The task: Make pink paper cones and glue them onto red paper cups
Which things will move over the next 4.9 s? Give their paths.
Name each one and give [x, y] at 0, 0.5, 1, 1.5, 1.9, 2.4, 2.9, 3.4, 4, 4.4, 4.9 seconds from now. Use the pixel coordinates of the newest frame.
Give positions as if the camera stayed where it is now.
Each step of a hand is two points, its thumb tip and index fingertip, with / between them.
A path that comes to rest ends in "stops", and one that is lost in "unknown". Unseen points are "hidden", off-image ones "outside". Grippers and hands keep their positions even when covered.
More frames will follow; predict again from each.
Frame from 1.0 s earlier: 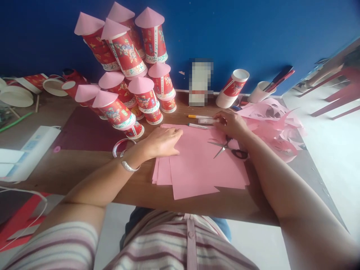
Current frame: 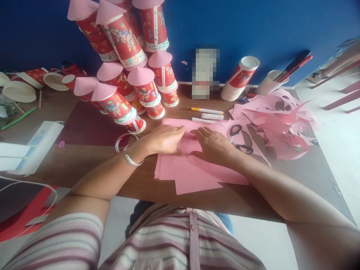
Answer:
pink paper circle cone: [190, 136] [191, 136] [190, 139] [189, 123] [190, 119] [193, 121] [193, 123] [193, 126] [191, 127] [192, 130] [193, 131]
left hand: [185, 153]/[180, 139] [180, 150]/[180, 137] [182, 150]/[179, 143] [190, 123]/[185, 124] [189, 112]/[182, 119] [191, 117]/[182, 123] [191, 120]/[183, 123] [193, 118]/[185, 124] [192, 119]/[180, 126] [195, 121]/[187, 126] [196, 124]/[186, 128]
right hand: [193, 152]/[191, 136] [193, 151]/[197, 140] [195, 149]/[199, 144] [192, 133]/[195, 129] [199, 127]/[202, 130] [202, 123]/[206, 128] [202, 123]/[208, 125] [202, 121]/[203, 129] [199, 126]/[202, 128] stops

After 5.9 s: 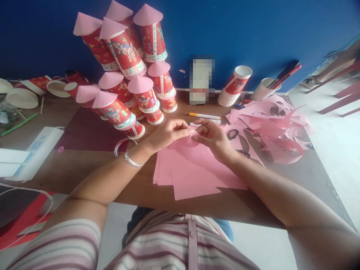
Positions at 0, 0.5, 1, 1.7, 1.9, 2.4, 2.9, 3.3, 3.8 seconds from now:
left hand: [196, 131]/[189, 136] [191, 130]/[187, 135] [189, 130]/[186, 134] [189, 130]/[186, 134] [190, 131]/[187, 135] [192, 132]/[188, 136] [195, 139]/[192, 128] [194, 141]/[193, 129] [192, 127]/[191, 126]
right hand: [191, 137]/[194, 124] [191, 139]/[192, 131] [189, 141]/[194, 135] [191, 135]/[196, 133] [191, 135]/[195, 131] [190, 136]/[192, 137] [194, 133]/[196, 138] [194, 134]/[197, 139] [196, 131]/[200, 135]

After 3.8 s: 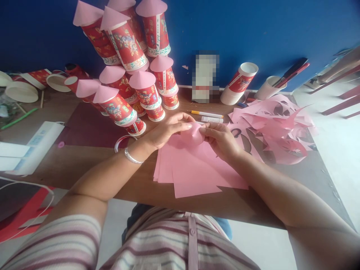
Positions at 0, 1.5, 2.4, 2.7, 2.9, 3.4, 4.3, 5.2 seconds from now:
pink paper circle cone: [193, 134] [192, 135] [195, 130] [197, 129] [197, 129] [199, 127] [197, 130] [195, 132]
left hand: [194, 125]/[193, 124] [194, 139]/[195, 127] [194, 127]/[193, 117] [190, 129]/[192, 117] [184, 123]/[184, 111] [194, 121]/[194, 123] [189, 119]/[191, 114] [190, 131]/[195, 131]
right hand: [199, 129]/[202, 133] [195, 129]/[199, 140] [207, 122]/[207, 131] [208, 121]/[209, 131] [209, 119]/[212, 131] [210, 119]/[212, 130] [208, 122]/[209, 130] [205, 125]/[204, 132]

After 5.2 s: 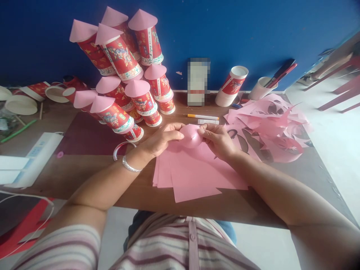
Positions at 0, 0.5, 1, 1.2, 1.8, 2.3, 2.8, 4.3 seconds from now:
left hand: [185, 135]/[191, 135] [185, 137]/[189, 133] [190, 135]/[189, 132] [187, 134]/[186, 134] [184, 126]/[189, 119] [186, 130]/[184, 131] [186, 132]/[184, 132] [182, 132]/[181, 132]
right hand: [199, 129]/[200, 135] [198, 131]/[199, 135] [203, 124]/[204, 131] [204, 123]/[205, 131] [201, 127]/[202, 133] [199, 128]/[201, 137] [194, 140]/[191, 141] [199, 130]/[200, 139]

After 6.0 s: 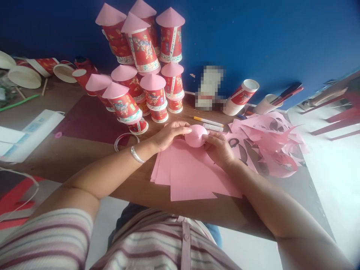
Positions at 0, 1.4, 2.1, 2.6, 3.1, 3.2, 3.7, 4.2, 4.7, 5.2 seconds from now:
left hand: [194, 130]/[193, 133] [189, 125]/[186, 128] [190, 127]/[188, 128] [191, 128]/[190, 129] [192, 129]/[189, 129] [192, 128]/[191, 128] [198, 131]/[190, 134] [200, 132]/[194, 136] [197, 130]/[194, 135] [190, 116]/[190, 127]
right hand: [202, 135]/[204, 140] [209, 125]/[203, 138] [208, 129]/[200, 138] [206, 131]/[198, 139] [205, 132]/[200, 136] [205, 132]/[202, 135] [199, 137]/[199, 140] [196, 139]/[198, 143] [199, 136]/[199, 140] [203, 134]/[203, 139]

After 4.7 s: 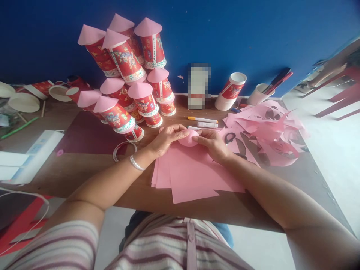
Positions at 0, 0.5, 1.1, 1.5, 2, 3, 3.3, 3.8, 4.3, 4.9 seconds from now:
left hand: [189, 131]/[187, 136] [179, 118]/[182, 129] [191, 132]/[188, 137] [189, 132]/[185, 137] unknown

